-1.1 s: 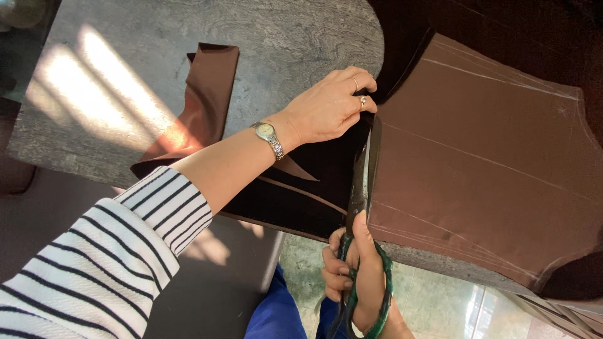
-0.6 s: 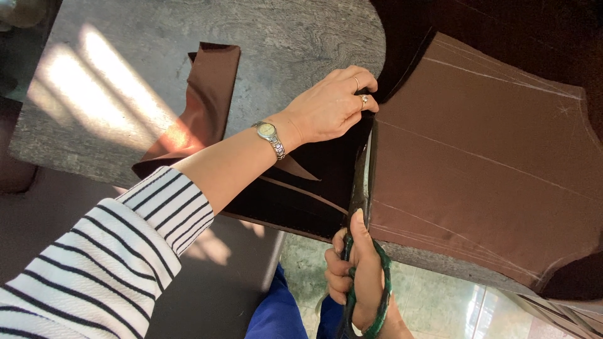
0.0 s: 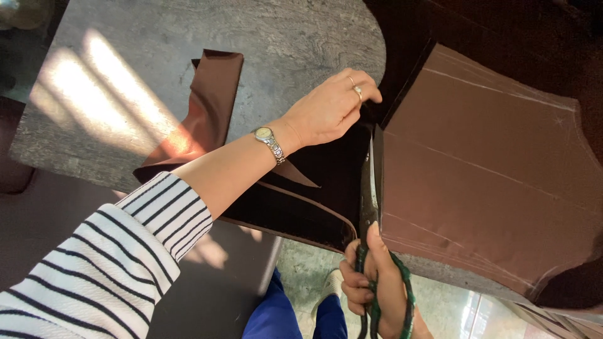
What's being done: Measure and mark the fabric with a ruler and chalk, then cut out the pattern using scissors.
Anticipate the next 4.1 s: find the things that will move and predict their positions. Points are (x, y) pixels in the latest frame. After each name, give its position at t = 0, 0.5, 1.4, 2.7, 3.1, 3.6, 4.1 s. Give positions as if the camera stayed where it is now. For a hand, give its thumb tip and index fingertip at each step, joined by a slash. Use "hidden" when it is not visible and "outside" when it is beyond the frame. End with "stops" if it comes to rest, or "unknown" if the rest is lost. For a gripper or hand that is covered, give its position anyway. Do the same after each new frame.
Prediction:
large tailor's scissors with green handles: (369, 220) (392, 210) (393, 194) (368, 300) (364, 288) (373, 276) (399, 280)
thin brown fabric strip: (316, 203) (316, 203) (316, 203) (294, 209) (299, 242) (291, 225) (278, 184)
dark brown velvet offcut: (320, 188) (322, 183) (324, 180) (296, 176) (285, 184) stops
left hand: (356, 103)/(378, 102) (346, 92)/(362, 90) (346, 89)/(358, 89) (272, 213)/(264, 214) (261, 256)/(260, 259) (255, 240)/(258, 239) (256, 181)/(258, 173)
right hand: (375, 223)/(352, 262) (399, 210)/(381, 251) (398, 192)/(394, 233) (397, 313)/(376, 327) (390, 293)/(349, 324) (386, 288)/(373, 324) (410, 289)/(391, 319)

